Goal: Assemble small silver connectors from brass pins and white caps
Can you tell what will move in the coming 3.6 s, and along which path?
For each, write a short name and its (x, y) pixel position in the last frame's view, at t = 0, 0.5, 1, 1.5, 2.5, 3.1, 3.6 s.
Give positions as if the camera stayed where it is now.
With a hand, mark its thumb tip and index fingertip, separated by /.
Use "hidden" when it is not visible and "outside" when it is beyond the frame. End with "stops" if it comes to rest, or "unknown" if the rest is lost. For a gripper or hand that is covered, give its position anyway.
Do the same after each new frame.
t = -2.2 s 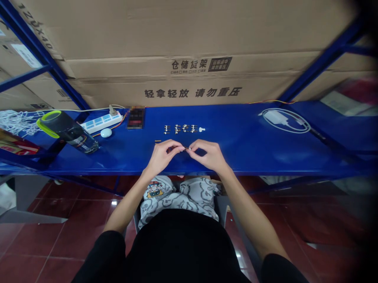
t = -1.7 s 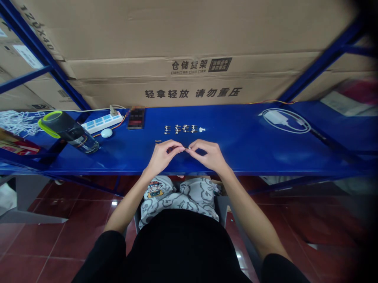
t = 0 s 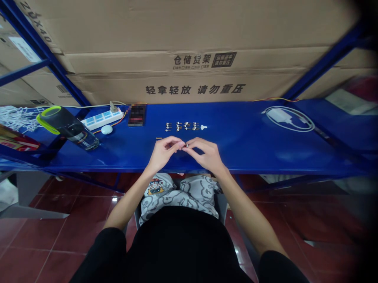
left hand: (185, 143)/(184, 145) (186, 144)/(182, 147) (184, 142)/(183, 143) (180, 141)/(181, 138) (174, 148)/(180, 142) stops
right hand: (185, 150)/(186, 153) (185, 151)/(184, 151) (186, 146)/(183, 146) (190, 140)/(187, 140) (194, 140)/(189, 137) stops

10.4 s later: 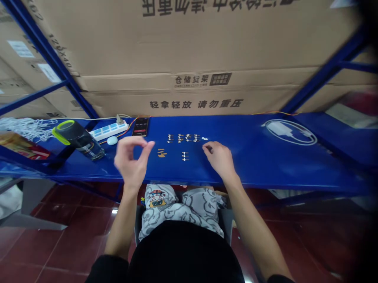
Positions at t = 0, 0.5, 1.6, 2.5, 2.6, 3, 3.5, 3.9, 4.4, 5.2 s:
brass pin: (161, 156) (160, 157) (164, 161) (180, 154) (180, 154) (179, 155) (182, 156) (192, 148) (185, 149) (185, 149)
small white cap: hidden (199, 148) (197, 148) (182, 154) (182, 154) (181, 155) (184, 156) (191, 148) (184, 149) (184, 149)
left hand: (152, 142)/(145, 138) (158, 160)/(162, 157) (164, 161)/(164, 161) (178, 156)/(181, 156) (178, 156)/(181, 157) (179, 157)/(181, 154) (181, 160)/(183, 155) (174, 155)/(180, 153) (173, 159)/(181, 155) (173, 158)/(181, 156)
right hand: (205, 148)/(202, 149) (201, 148)/(198, 149) (198, 150)/(195, 150) (183, 157)/(183, 154) (183, 157)/(183, 155) (185, 156)/(181, 154) (183, 157)/(182, 157) (195, 148)/(193, 149) (189, 149)/(186, 150) (206, 149)/(201, 148)

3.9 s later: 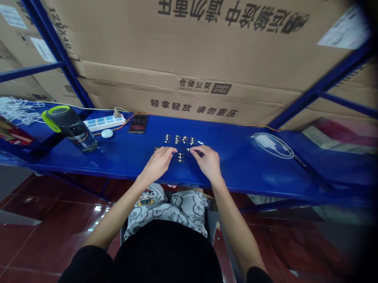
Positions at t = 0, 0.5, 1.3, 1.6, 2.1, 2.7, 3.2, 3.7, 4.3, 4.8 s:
left hand: (171, 154)/(178, 153) (170, 158)/(177, 155) (169, 157)/(177, 155) (170, 157)/(178, 153) (171, 157)/(177, 151) (171, 157)/(177, 153) (171, 157)/(177, 153) (171, 157)/(178, 149) (142, 127)/(123, 115) (146, 126)/(131, 111)
right hand: (192, 150)/(189, 150) (185, 150)/(183, 150) (202, 151)/(197, 151) (200, 151)/(195, 147) (196, 153)/(192, 148) (194, 155)/(192, 147) stops

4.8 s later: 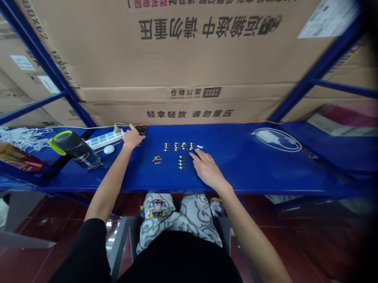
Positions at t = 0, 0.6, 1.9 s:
left hand: (145, 137)/(130, 126) (148, 133)/(136, 122) (145, 139)/(136, 134)

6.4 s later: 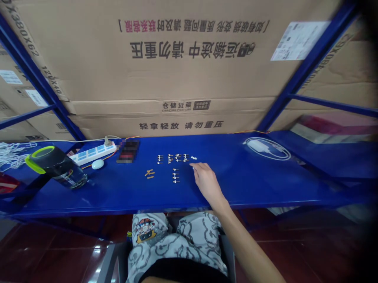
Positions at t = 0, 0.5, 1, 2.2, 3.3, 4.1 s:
brass pin: (151, 178) (150, 177) (149, 177) (174, 177) (175, 181) (174, 183)
small white cap: hidden (193, 168) (191, 169) (176, 177) (177, 181) (175, 184)
right hand: (197, 169)/(189, 165) (196, 169)/(192, 169) (193, 169)/(191, 171) (178, 178)/(176, 174) (178, 182)/(177, 179) (174, 184)/(175, 185)

